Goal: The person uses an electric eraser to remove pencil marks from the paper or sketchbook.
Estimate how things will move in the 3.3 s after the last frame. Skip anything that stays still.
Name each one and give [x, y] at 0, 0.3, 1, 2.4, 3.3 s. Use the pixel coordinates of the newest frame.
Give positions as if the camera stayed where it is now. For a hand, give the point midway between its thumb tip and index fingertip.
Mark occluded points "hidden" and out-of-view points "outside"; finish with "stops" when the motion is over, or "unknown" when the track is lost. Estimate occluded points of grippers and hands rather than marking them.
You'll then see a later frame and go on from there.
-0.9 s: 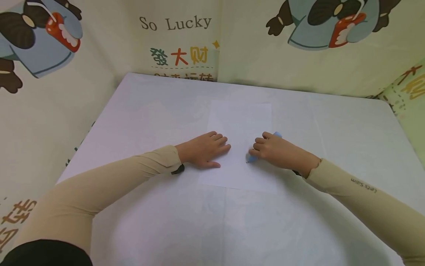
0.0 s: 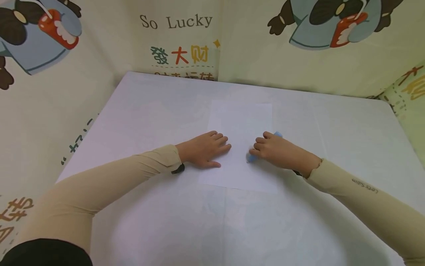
blue electric eraser: [264, 147] [262, 145] [263, 148] [267, 147] [327, 131]
left hand: [225, 158] [226, 158] [226, 158] [226, 159] [209, 117]
right hand: [261, 152] [261, 150] [261, 154] [262, 155] [326, 133]

